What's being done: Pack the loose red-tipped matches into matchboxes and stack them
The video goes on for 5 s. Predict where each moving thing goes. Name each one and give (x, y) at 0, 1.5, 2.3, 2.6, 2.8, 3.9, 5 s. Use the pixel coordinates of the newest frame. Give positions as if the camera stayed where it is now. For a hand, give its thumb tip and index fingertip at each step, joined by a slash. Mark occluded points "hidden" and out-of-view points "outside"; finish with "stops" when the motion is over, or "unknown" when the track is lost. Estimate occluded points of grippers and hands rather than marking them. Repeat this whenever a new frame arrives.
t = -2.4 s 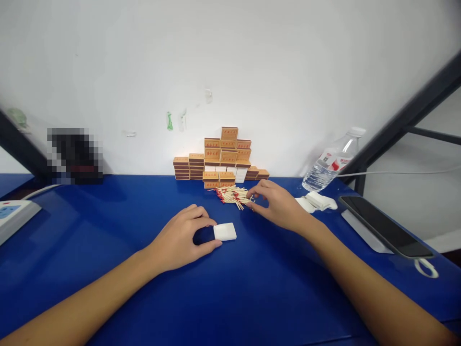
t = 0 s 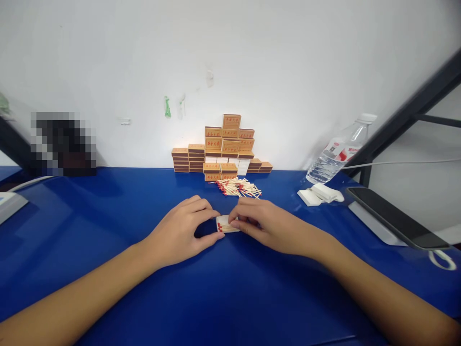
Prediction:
bunch of red-tipped matches: hidden (252, 194) (229, 223) (229, 224) stops
right hand: (236, 219)/(234, 225) (257, 192)/(260, 198) (237, 218)/(237, 219) (242, 223)/(251, 229) (240, 222)/(248, 228) (235, 222)/(239, 228) (232, 223)/(232, 227)

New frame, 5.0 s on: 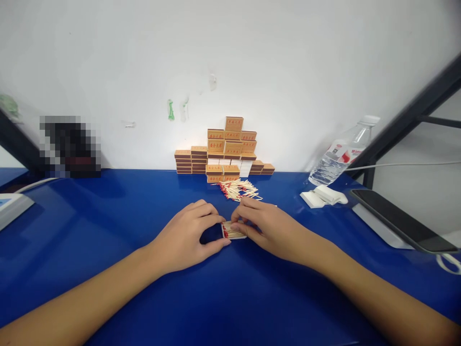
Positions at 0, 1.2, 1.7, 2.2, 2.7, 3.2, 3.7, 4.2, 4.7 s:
bunch of red-tipped matches: hidden hidden (254, 209) (250, 209) (247, 203) (246, 203) (232, 225) (233, 228) hidden
right hand: (235, 225)/(235, 229) (264, 194)/(262, 198) (253, 211)/(255, 212) (245, 200)/(239, 204) (239, 205)/(240, 209) (245, 203)/(251, 208) (239, 221)/(242, 226) (241, 218)/(242, 224) (265, 205)/(270, 208)

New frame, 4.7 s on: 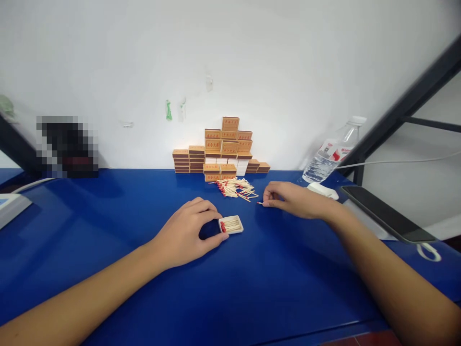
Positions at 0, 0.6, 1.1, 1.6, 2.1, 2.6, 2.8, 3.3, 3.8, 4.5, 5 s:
bunch of red-tipped matches: (261, 203) (247, 196) (240, 200) (242, 219) (233, 215) (231, 221) (231, 224) (230, 227) (230, 226) hidden hidden
right hand: (261, 202)/(266, 205) (245, 198)/(247, 196) (244, 200)/(246, 206) (244, 214)/(241, 216) (239, 213)/(241, 218) (234, 220)/(235, 225) (234, 221)/(233, 224) (233, 225)/(231, 228) (233, 226)/(235, 228) (226, 195)/(231, 198) (239, 201)/(242, 204)

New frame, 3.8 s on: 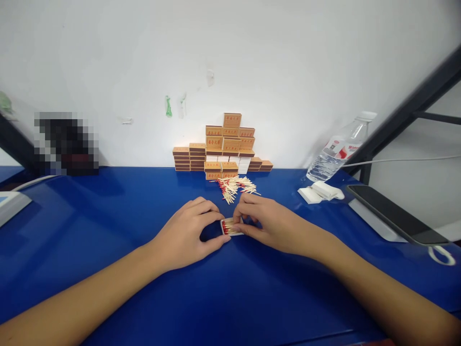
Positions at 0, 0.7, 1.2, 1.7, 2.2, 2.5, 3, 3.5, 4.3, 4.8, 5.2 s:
bunch of red-tipped matches: hidden (229, 193) (234, 199) (231, 198) (237, 201) (230, 221) (232, 221) (231, 224) (228, 226) (231, 226) (231, 224)
right hand: (234, 227)/(236, 228) (227, 194)/(232, 197) (240, 200)/(243, 204) (230, 199)/(236, 202) (241, 201)/(247, 208) (234, 220)/(239, 226) (241, 221)/(248, 226) (232, 220)/(234, 223) (232, 223)/(234, 227) (233, 222)/(238, 224) (236, 220)/(238, 224)

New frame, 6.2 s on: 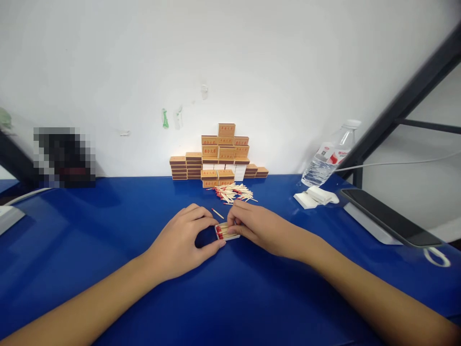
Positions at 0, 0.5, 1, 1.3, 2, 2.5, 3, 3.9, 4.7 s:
red-tipped match: (218, 213) (218, 213) (218, 213) (215, 213) (226, 224) hidden hidden hidden hidden
bunch of red-tipped matches: hidden hidden hidden hidden hidden (224, 195) (225, 202) (222, 222) hidden
right hand: (232, 226)/(235, 231) (234, 232)/(237, 237) (229, 225)/(235, 230) (220, 213)/(225, 215) (230, 215)/(232, 217) (225, 200)/(231, 203) (227, 201)/(233, 205) (229, 220)/(232, 226) (236, 210)/(239, 212)

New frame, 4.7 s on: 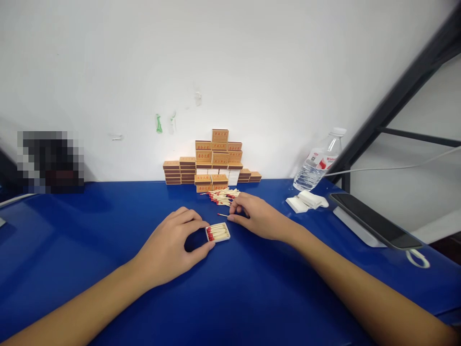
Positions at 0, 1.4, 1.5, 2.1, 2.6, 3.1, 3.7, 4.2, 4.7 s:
white matchbox tray: (218, 233) (221, 238) (223, 242) (214, 228) (213, 228) (212, 227) (213, 228) (215, 230) (216, 231)
bunch of red-tipped matches: hidden hidden hidden (223, 203) (220, 203) (225, 212) (214, 223) (214, 227) (214, 230)
right hand: (230, 215)/(233, 217) (226, 212)/(228, 214) (228, 212)/(230, 214) (226, 205)/(227, 206) (225, 205)/(226, 204) (229, 211)/(234, 215) (224, 218)/(226, 223) (222, 227)/(223, 231) (221, 229)/(222, 234)

